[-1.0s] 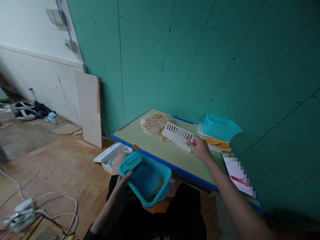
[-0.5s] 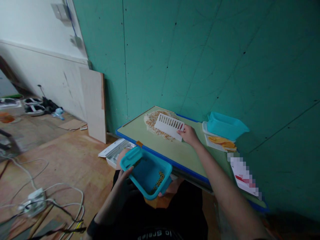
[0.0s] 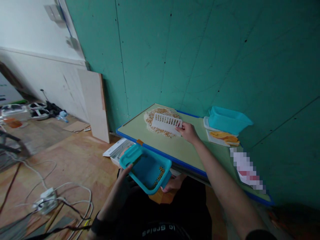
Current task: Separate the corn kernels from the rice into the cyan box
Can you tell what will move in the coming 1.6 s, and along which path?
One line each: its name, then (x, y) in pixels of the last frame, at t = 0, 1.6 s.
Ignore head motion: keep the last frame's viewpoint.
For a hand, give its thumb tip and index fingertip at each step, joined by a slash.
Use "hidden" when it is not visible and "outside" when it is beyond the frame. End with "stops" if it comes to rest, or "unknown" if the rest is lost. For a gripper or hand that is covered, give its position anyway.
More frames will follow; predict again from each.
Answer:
white slotted plastic scraper: (167, 124) (175, 121)
left hand: (134, 162)/(129, 162) (136, 161)/(129, 155)
right hand: (175, 129)/(175, 128) (181, 127)/(183, 128)

